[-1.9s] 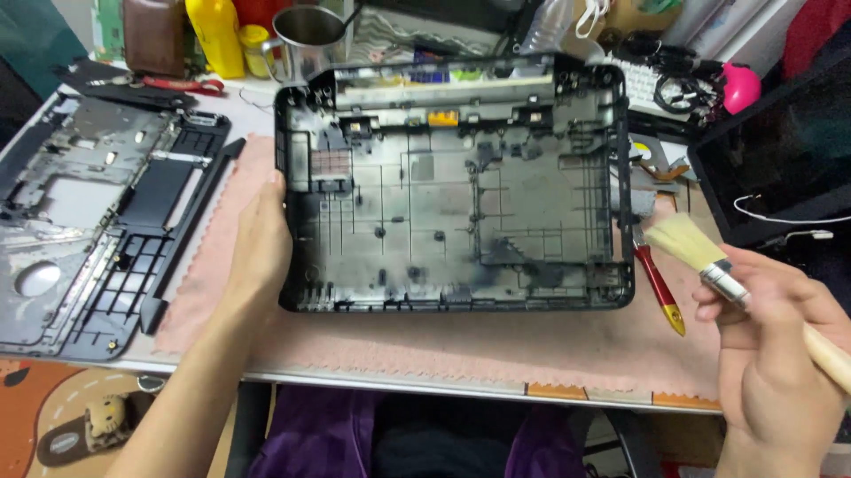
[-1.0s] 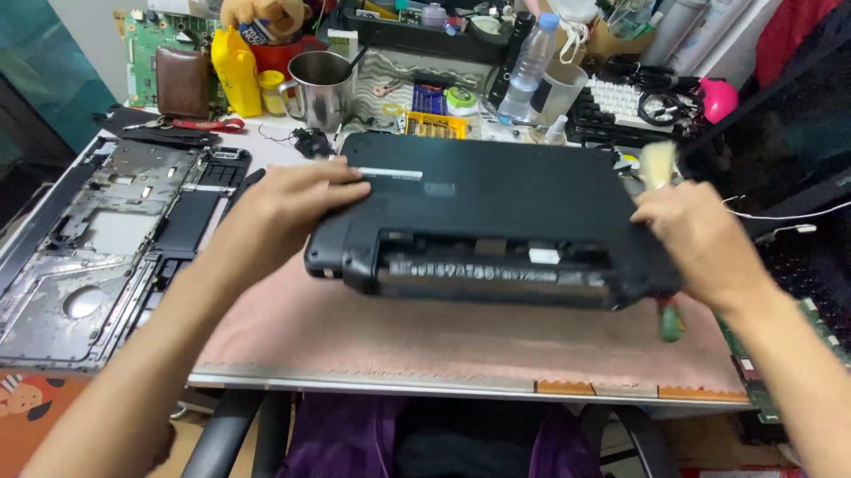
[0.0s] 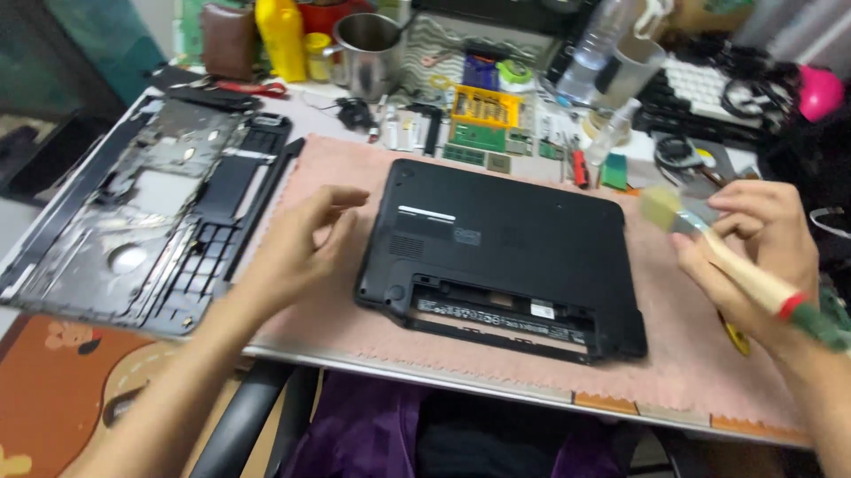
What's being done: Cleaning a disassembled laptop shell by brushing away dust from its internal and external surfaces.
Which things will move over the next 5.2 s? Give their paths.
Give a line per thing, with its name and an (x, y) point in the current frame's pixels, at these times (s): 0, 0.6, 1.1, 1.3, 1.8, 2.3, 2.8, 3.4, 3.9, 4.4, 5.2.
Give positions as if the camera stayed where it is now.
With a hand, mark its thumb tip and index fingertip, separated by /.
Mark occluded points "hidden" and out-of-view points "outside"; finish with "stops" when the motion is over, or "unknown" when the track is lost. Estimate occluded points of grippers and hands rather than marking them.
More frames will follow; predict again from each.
wooden paintbrush with green tip: (738, 270) (521, 180) (508, 196) (506, 176) (490, 164) (511, 178) (489, 95) (422, 106) (409, 180) (448, 131) (357, 120)
left hand: (350, 216)/(368, 199) (487, 236)/(465, 136) (398, 222)/(398, 227) (373, 203)/(365, 205) (419, 193)/(415, 169) (418, 213)/(409, 204) (364, 214)/(361, 201) (328, 183)/(335, 162) (318, 196)/(321, 162) (298, 204)/(313, 165) (380, 326)/(319, 181)
right hand: (677, 237)/(700, 216) (465, 195)/(458, 189) (451, 202)/(447, 203) (457, 184)/(453, 184) (444, 173)/(427, 186) (460, 186)/(453, 211) (449, 128)/(464, 156) (397, 132)/(400, 135) (382, 207)/(393, 212) (408, 159)/(408, 153) (345, 154)/(370, 156)

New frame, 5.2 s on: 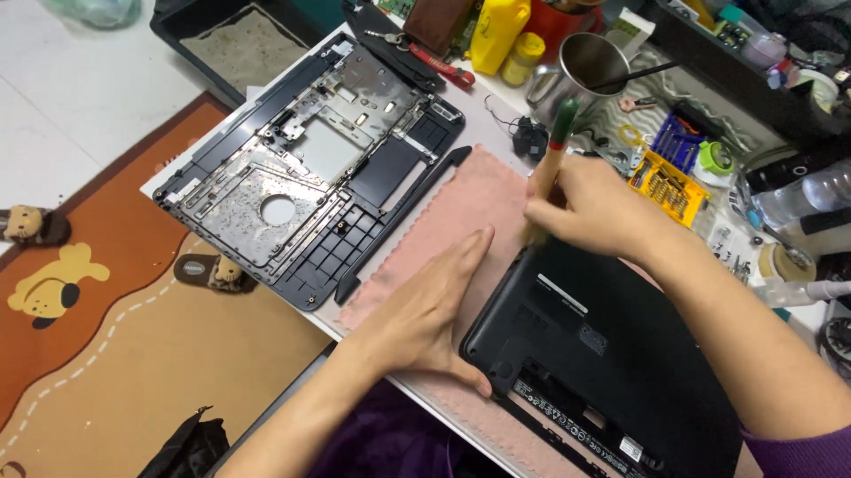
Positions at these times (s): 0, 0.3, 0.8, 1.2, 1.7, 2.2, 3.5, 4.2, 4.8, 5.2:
wooden paintbrush with green tip: (548, 173) (546, 173) (509, 273) (690, 261) (660, 248) (675, 292) (718, 286) (727, 298) (792, 347) (690, 472)
left hand: (487, 405)/(491, 233) (486, 400)/(484, 234) (490, 394)/(473, 226) (506, 383)/(494, 224) (562, 205)/(572, 183) (557, 205)/(579, 188) (572, 221)/(586, 196) (569, 275)/(591, 199) (630, 363)/(669, 289) (613, 450)/(689, 347)
right hand: (520, 203)/(537, 209) (528, 209)/(541, 213) (483, 306)/(487, 301) (599, 269)/(600, 261) (598, 247)/(597, 251) (618, 291)/(615, 301) (666, 278)/(664, 283) (683, 291)/(683, 293) (729, 331)/(728, 343) (661, 460)/(651, 464)

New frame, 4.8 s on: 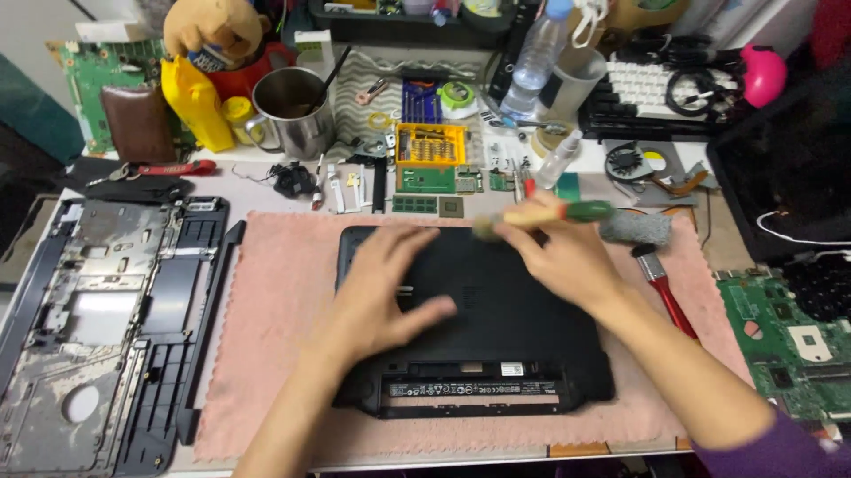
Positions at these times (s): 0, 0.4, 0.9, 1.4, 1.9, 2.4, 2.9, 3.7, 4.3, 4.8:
wooden paintbrush with green tip: (540, 216) (543, 359) (543, 257) (602, 234) (640, 321) (633, 351) (718, 296) (710, 401) outside (770, 378)
left hand: (448, 310)/(436, 233) (485, 385)/(481, 266) (512, 367)/(495, 273) (540, 380)/(537, 255) (536, 373)/(533, 258) (538, 372)/(532, 265) (538, 373)/(534, 268) (538, 375)/(532, 266) (533, 374)/(531, 269) (534, 374)/(534, 278)
right hand: (497, 234)/(504, 242) (516, 367)/(517, 375) (526, 275)/(525, 283) (562, 242)/(569, 239) (605, 341)/(593, 345) (604, 365)/(593, 368) (664, 282)/(651, 264) (656, 384)/(640, 370) (606, 465)/(608, 468) (699, 337)/(697, 314)

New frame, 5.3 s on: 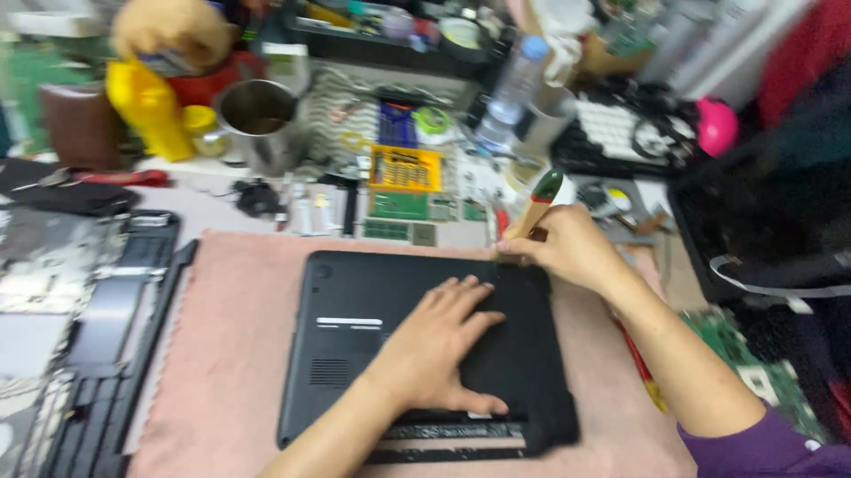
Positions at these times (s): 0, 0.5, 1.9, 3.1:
wooden paintbrush with green tip: (529, 219) (327, 195) (494, 381) (428, 463)
left hand: (500, 416)/(499, 315) (495, 415)/(495, 303) (380, 464)/(402, 437) (247, 416)/(269, 342)
right hand: (500, 250)/(504, 247) (308, 235)/(341, 234) (422, 378)/(421, 351) (364, 450)/(357, 446)

